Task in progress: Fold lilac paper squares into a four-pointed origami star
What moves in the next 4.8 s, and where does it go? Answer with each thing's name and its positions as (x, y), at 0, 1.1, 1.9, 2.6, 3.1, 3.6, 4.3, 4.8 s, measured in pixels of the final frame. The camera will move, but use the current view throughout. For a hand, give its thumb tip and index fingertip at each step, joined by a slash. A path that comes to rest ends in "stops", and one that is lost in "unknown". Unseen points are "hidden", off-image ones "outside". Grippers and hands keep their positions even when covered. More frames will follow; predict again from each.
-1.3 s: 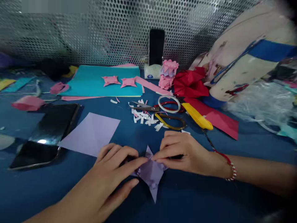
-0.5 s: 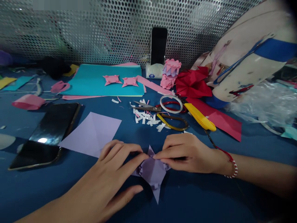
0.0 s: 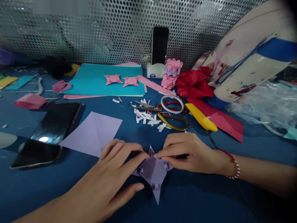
left hand: (136, 174)/(150, 158) (138, 169)/(146, 158) (133, 164)/(146, 157) (130, 176)/(145, 161) (132, 187)/(145, 159) (135, 183)/(146, 157) (130, 201)/(145, 159) (131, 204)/(145, 161)
right hand: (158, 156)/(152, 161) (156, 152)/(153, 158) (160, 157)/(153, 153) (161, 158)/(155, 155) (160, 158)/(155, 156) (160, 159)/(155, 155) (160, 162)/(156, 156) (160, 159)/(155, 156)

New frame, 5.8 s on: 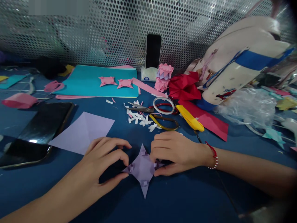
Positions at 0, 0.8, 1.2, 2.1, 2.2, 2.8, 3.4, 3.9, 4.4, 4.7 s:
lilac origami star: (143, 168) (139, 163) (139, 164) (139, 169) (138, 173) (137, 177) (137, 177) (140, 172) (147, 161) (147, 161)
left hand: (120, 164)/(122, 165) (119, 162)/(129, 153) (118, 166)/(131, 140) (116, 159)/(135, 157) (117, 159)/(130, 165) (117, 166)/(137, 165) (119, 167)/(136, 164) (132, 218)/(146, 190) (135, 205)/(141, 182) (135, 202)/(140, 181)
right hand: (147, 179)/(150, 162) (149, 162)/(149, 159) (149, 158)/(147, 157) (148, 161)/(152, 157) (148, 163)/(151, 159) (149, 171)/(143, 164) (150, 168)/(143, 165) (155, 185)/(153, 178) (155, 187)/(151, 178) (153, 189)/(150, 178)

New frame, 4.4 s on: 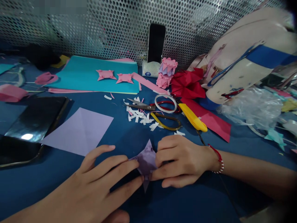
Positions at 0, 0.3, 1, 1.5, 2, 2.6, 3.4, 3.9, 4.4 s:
lilac origami star: (147, 162) (148, 162) (146, 163) (142, 150) (143, 150) (141, 150) (139, 151) (140, 142) hidden
left hand: (135, 207)/(141, 183) (134, 205)/(140, 182) (120, 167)/(133, 157) (121, 166)/(131, 167) (117, 172)/(132, 165) (118, 174)/(132, 166) (124, 146)/(129, 137) (129, 135)/(133, 122) unknown
right hand: (157, 191)/(151, 180) (154, 193)/(151, 179) (153, 197)/(136, 173) (149, 187)/(139, 165) (150, 189)/(141, 165) (150, 176)/(141, 158) (146, 142)/(139, 140) (153, 130)/(146, 132) (154, 140)/(145, 138)

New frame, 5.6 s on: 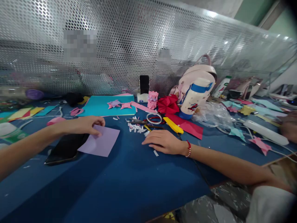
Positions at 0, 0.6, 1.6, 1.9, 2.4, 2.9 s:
lilac paper square: (101, 141) (123, 146) (104, 145) (101, 149) (100, 150) (99, 151)
left hand: (104, 133)/(105, 127) (122, 138)/(121, 131) (130, 169)/(137, 151) (130, 180)/(142, 162) (131, 180)/(139, 166) (131, 178)/(140, 164)
right hand: (147, 147)/(140, 146) (129, 150)/(128, 137) (109, 134)/(106, 120) (65, 146)/(83, 116) (62, 154)/(80, 119) (66, 153)/(79, 119)

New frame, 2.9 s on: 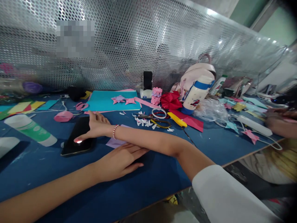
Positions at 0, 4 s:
lilac paper square: (116, 141) (142, 133)
right hand: (75, 146)/(84, 114) (141, 125)/(147, 130)

